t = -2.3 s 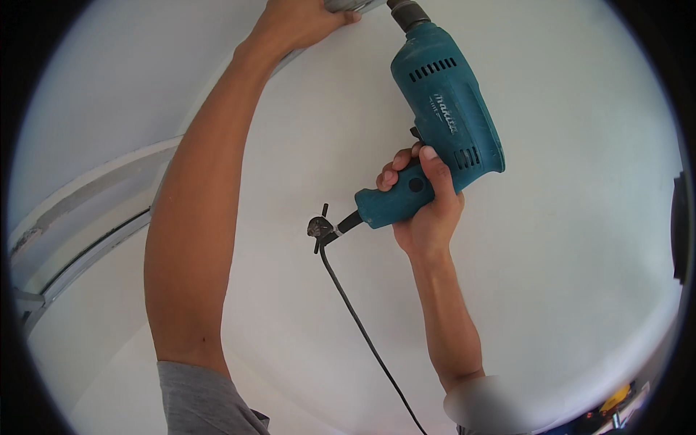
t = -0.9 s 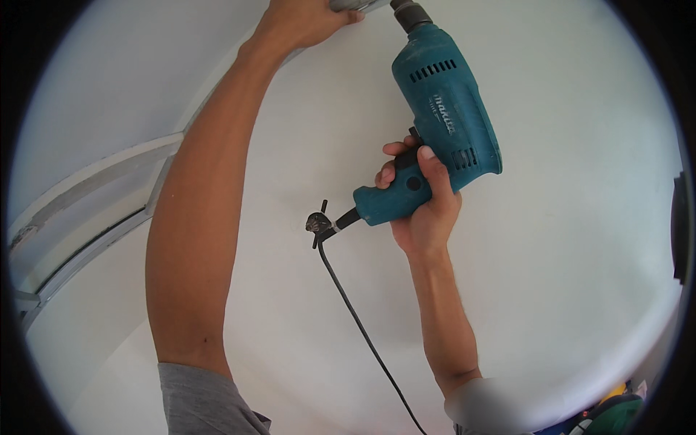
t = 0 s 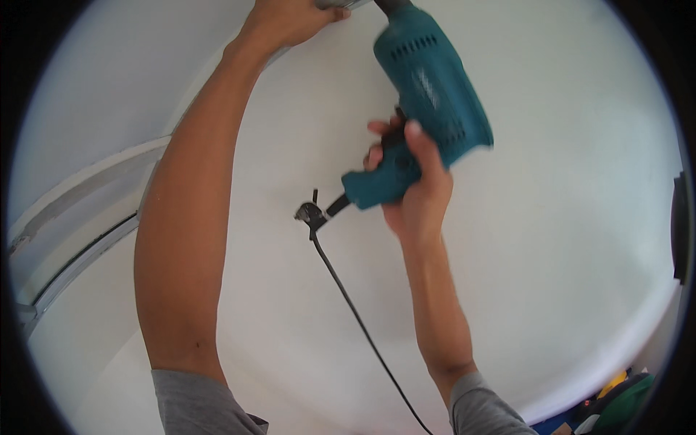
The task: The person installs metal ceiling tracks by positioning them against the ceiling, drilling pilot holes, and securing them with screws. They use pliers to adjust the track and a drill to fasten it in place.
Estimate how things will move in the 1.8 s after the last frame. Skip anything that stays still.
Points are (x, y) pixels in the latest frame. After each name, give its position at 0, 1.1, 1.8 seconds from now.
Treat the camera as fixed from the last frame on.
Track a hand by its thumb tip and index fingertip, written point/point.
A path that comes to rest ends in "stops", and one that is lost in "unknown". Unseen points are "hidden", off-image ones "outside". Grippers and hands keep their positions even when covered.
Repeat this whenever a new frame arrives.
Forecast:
teal Makita corded drill: (428, 100) (430, 200) (428, 181)
left hand: (342, 14)/(299, 15) outside outside
right hand: (413, 130)/(396, 120) (400, 238)/(404, 219) (403, 226)/(408, 207)

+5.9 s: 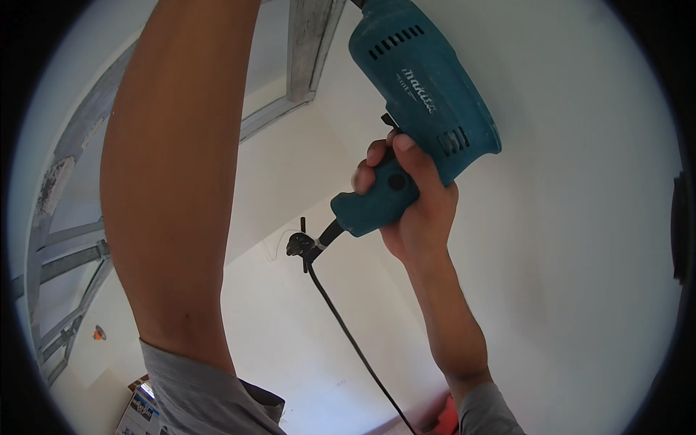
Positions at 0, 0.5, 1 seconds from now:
teal Makita corded drill: (419, 103) (413, 99) (452, 78)
right hand: (405, 140)/(393, 142) (396, 138)/(383, 136) (431, 141)/(400, 139)

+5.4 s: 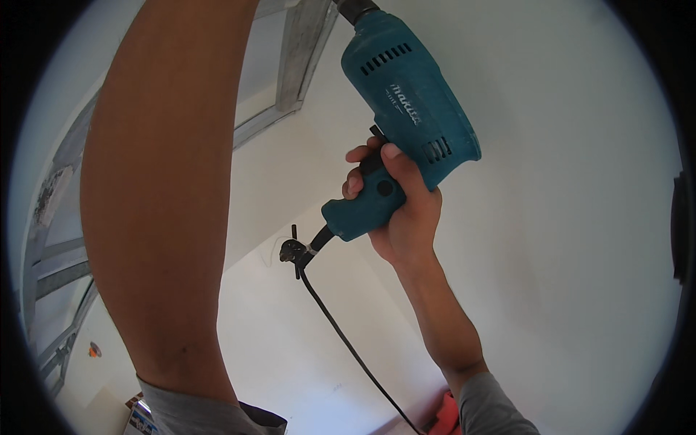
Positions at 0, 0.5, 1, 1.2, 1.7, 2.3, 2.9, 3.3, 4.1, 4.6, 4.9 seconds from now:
teal Makita corded drill: (406, 111) (411, 109) (406, 110) (410, 144) (357, 320) (380, 335) (372, 328) (326, 346) outside outside outside
right hand: (390, 147)/(375, 141) (394, 143)/(376, 136) (386, 146)/(374, 134) (386, 183)/(383, 166) (335, 356)/(354, 321) (359, 367)/(378, 348) (351, 357)/(363, 353) (309, 362)/(319, 366) outside outside outside

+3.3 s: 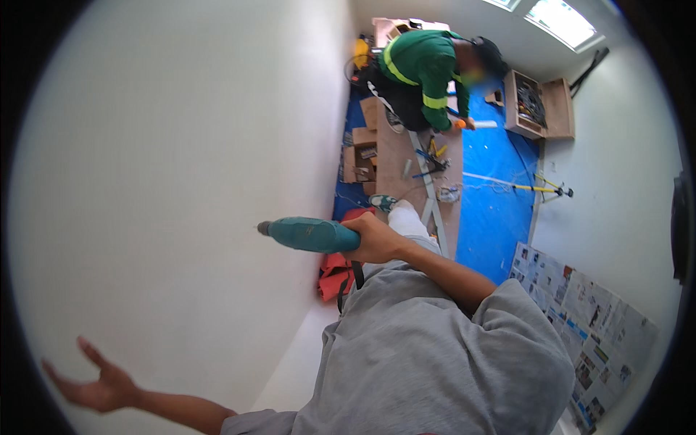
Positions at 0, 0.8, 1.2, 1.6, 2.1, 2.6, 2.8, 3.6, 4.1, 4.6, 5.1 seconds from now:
teal Makita corded drill: (313, 235) (429, 196) stops
black hand riveter with blue grips: (431, 164) (431, 164) (431, 164) (435, 162) (429, 169) (410, 183) (402, 183) (394, 182) (397, 185) (397, 184) (409, 199)
small silver blind rivet: hidden hidden hidden hidden hidden hidden hidden hidden hidden (459, 190) (435, 209)
left hand: (85, 324)/(58, 336) (377, 224)/(372, 220) (416, 158)/(415, 151) (423, 155)/(423, 148) (415, 175)/(413, 172) (398, 191)/(395, 191) (392, 192)/(387, 193) (389, 194)/(384, 197) (392, 194)/(386, 198) (392, 196)/(387, 199) (403, 215)/(395, 217)
right hand: (343, 252)/(339, 244) (431, 213)/(433, 215) (430, 205)/(429, 207) (427, 208)/(425, 210) (428, 204)/(432, 210) (450, 196)/(452, 196) (451, 194)/(451, 196) (445, 194)/(450, 195) (448, 192)/(449, 194) (458, 189)/(458, 191) (434, 209)/(431, 210)

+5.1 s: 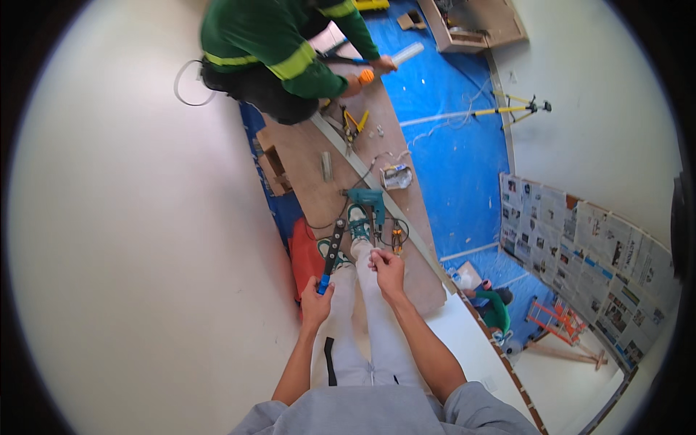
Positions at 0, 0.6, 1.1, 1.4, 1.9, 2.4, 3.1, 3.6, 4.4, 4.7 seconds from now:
black hand riveter with blue grips: (333, 252) (295, 369) (289, 425) outside outside outside (261, 434) (222, 421) (239, 424) (247, 428)
small silver blind rivet: (374, 249) (270, 397) outside outside hidden hidden hidden hidden hidden hidden
left hand: (331, 282)/(322, 288) (308, 410)/(299, 413) outside outside outside outside outside outside outside outside
right hand: (372, 252)/(370, 251) (287, 407)/(280, 398) outside outside (482, 409)/(481, 396) (462, 415)/(461, 402) (461, 414)/(458, 398) (456, 411)/(452, 390) (465, 406)/(458, 381) (459, 402)/(449, 375)

